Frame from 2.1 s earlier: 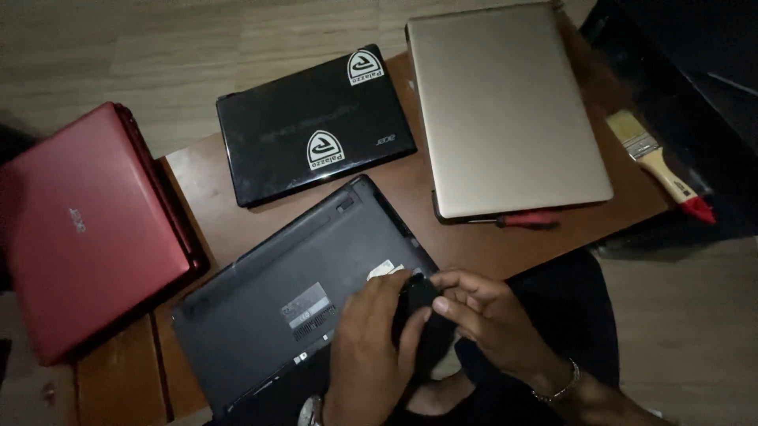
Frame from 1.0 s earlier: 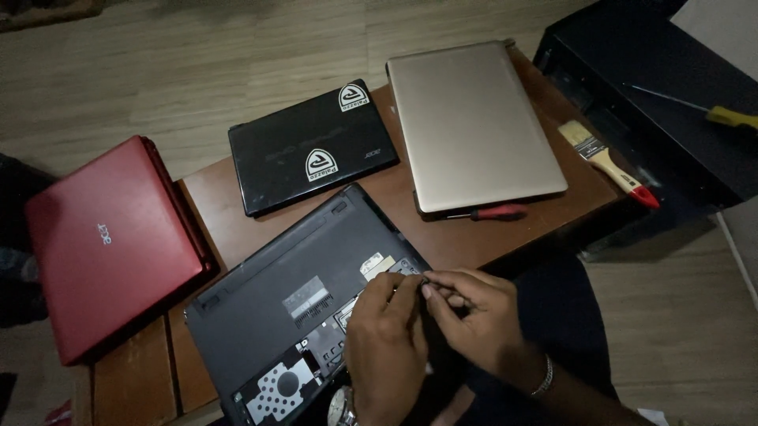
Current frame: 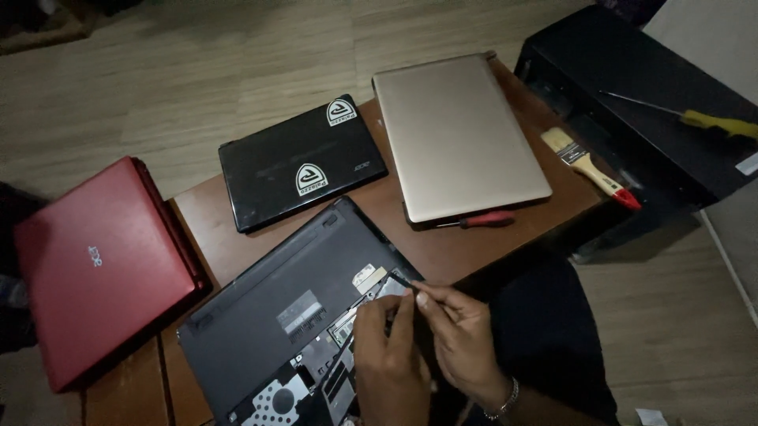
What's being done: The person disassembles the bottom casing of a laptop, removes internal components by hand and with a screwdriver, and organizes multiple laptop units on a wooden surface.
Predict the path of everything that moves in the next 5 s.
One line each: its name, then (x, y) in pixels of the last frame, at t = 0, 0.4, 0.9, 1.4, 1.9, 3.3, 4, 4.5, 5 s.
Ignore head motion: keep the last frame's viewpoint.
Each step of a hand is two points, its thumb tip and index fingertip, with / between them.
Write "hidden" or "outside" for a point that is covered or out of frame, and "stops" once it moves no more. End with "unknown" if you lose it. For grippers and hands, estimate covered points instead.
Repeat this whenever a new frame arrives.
black laptop access cover: (353, 367) (358, 365) (371, 377) (362, 400) (391, 402) (407, 395) (409, 392) (406, 393) (357, 410)
left hand: (410, 314)/(411, 292) (423, 311)/(417, 293) (435, 335)/(434, 317) (429, 342)/(423, 323) (451, 331)/(445, 322) (470, 341)/(470, 345) (471, 340)/(470, 342) (467, 343)/(467, 338) (420, 336)/(432, 324)
right hand: (419, 299)/(413, 284) (423, 296)/(419, 290) (444, 313)/(438, 303) (432, 318)/(433, 314) (472, 317)/(465, 313) (489, 328)/(486, 316) (490, 330)/(486, 318) (485, 330)/(484, 320) (542, 217)/(543, 215)

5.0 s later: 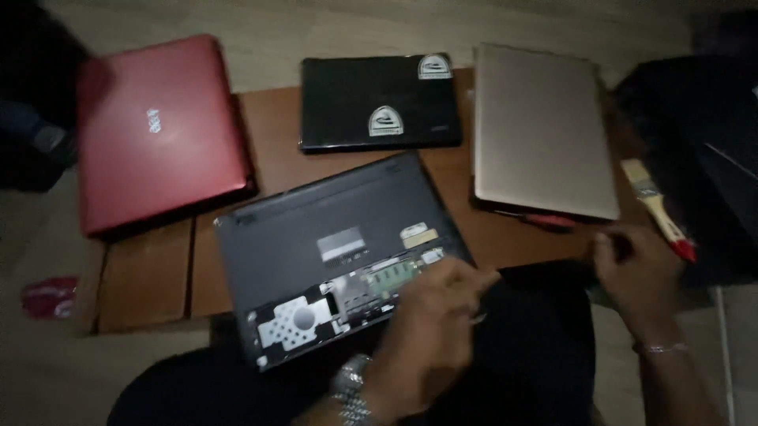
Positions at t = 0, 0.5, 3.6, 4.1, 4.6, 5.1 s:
dark gray upside-down laptop: (346, 254) (346, 254) (352, 241) (320, 243) (318, 242) (333, 246)
black laptop access cover: (391, 346) (351, 309) (375, 286) (358, 289) stops
left hand: (474, 299)/(491, 291) (425, 252)/(440, 230) (257, 325)/(248, 310) (261, 330)/(252, 314) (263, 330)/(259, 315) (272, 333)/(266, 316)
right hand: (601, 237)/(602, 235) (552, 272)/(553, 257) (354, 344)/(351, 324) (311, 331)/(326, 301) (371, 294)/(363, 287) (436, 272)/(431, 286)

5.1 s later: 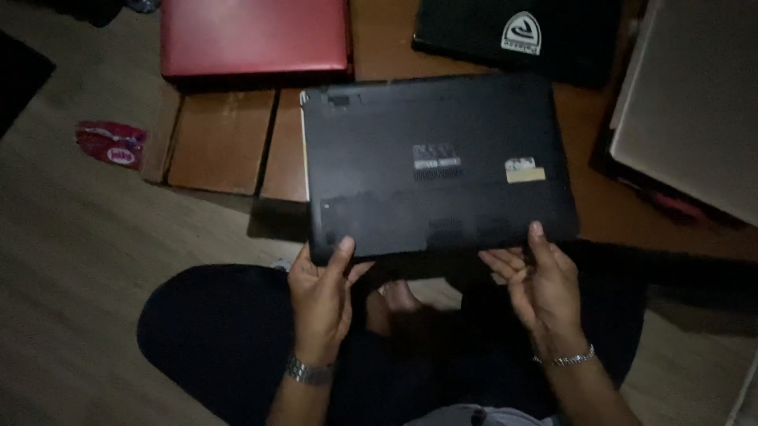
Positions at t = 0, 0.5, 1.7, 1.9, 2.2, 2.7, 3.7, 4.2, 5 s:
dark gray upside-down laptop: (437, 166) (441, 182) (433, 183) (426, 184) (436, 206) (455, 219) (482, 231) (488, 232) (468, 228)
black laptop access cover: (444, 221) (444, 238) (431, 244) (427, 244) (445, 262) (474, 270) (503, 281) (510, 283) (489, 281)
left hand: (348, 240)/(339, 221) (353, 257)/(335, 229) (345, 252)/(321, 238) (340, 251)/(318, 239) (363, 288)/(337, 272) (386, 298)/(374, 280) (400, 307)/(384, 278) (395, 321)/(397, 303) (374, 307)/(398, 296)
right hand: (534, 226)/(517, 239) (526, 255)/(511, 244) (546, 237)/(529, 223) (542, 237)/(528, 223) (552, 250)/(542, 257) (554, 246)/(546, 250) (580, 268)/(555, 306) (503, 318)/(499, 347) (469, 307)/(454, 366)

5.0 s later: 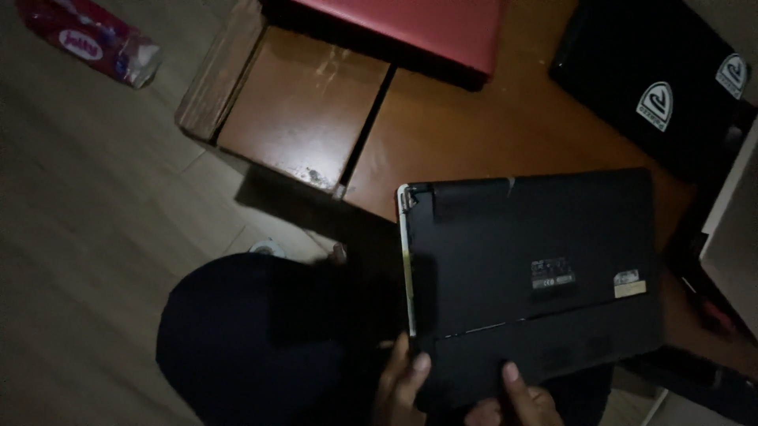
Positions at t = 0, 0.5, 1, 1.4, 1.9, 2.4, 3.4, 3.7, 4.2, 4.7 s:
dark gray upside-down laptop: (533, 284) (533, 277) (567, 302) (618, 342) (568, 311) (544, 288) (544, 300) stops
black laptop access cover: (547, 349) (548, 341) (586, 366) (643, 405) (582, 375) (561, 354) (560, 370) (568, 378) (565, 369) (572, 374)
left hand: (423, 352)/(432, 333) (437, 345)/(403, 292) (451, 374)/(459, 337) (476, 394)/(487, 340) (437, 361)/(448, 321) (435, 364)/(437, 322) (420, 361)/(431, 314) (424, 357)/(418, 315) (431, 360)/(428, 308) (449, 378)/(432, 309)
right hand: (506, 362)/(477, 421) (491, 380)/(477, 376) (522, 389)/(505, 357) (560, 407)/(532, 399) (534, 381)/(503, 388) (504, 377)/(503, 405) outside/(465, 359) outside/(462, 352) outside/(455, 359) (461, 424)/(463, 366)

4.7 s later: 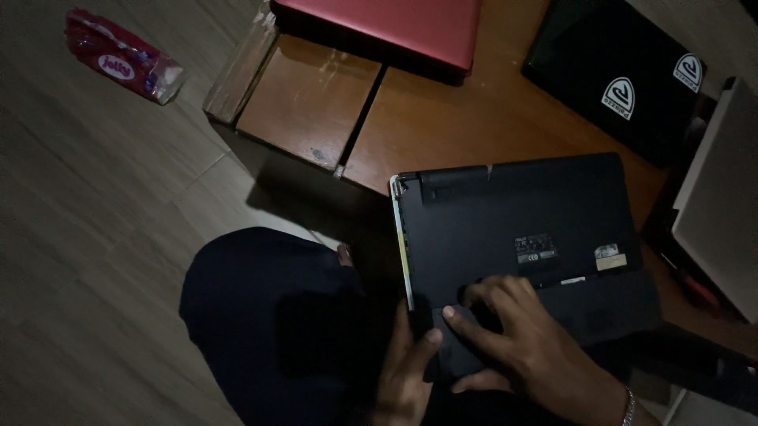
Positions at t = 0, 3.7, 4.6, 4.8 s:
dark gray upside-down laptop: (523, 258) (457, 261) (501, 256) (503, 252)
black laptop access cover: (547, 322) (471, 326) (530, 320) (532, 318)
left hand: (437, 330)/(424, 281) (406, 332)/(385, 315) (600, 338)/(588, 296) (587, 339)/(585, 295)
right hand: (451, 381)/(445, 309) (585, 320)/(570, 314) (560, 329)/(537, 321) (560, 325)/(551, 328)

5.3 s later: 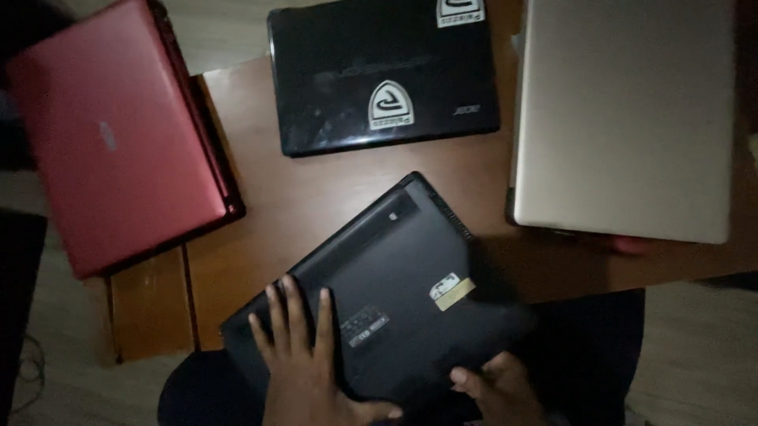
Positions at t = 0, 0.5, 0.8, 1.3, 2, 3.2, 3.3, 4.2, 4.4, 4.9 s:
dark gray upside-down laptop: (373, 319) (373, 321) (371, 323) (375, 321) (378, 317) (383, 317) (393, 309) (390, 307) (395, 301) (381, 310)
black laptop access cover: (424, 375) (423, 376) (421, 379) (421, 379) (423, 378) (417, 377) (426, 368) (428, 362) (434, 356) (422, 364)
left hand: (406, 416)/(327, 290) (401, 394)/(311, 279) (412, 352)/(307, 261) (411, 347)/(309, 259) (382, 390)/(307, 273) (355, 397)/(235, 308) (359, 396)/(235, 308) (364, 385)/(253, 304) (354, 389)/(243, 309) (347, 393)/(240, 323)
right hand: (458, 374)/(466, 368) (454, 357)/(459, 382) (451, 341)/(446, 364) (459, 347)/(459, 349) (440, 384)/(459, 389) (399, 390)/(417, 381) (414, 384)/(452, 386) (429, 406)/(428, 386) (430, 397)/(433, 366) (411, 407)/(433, 413)

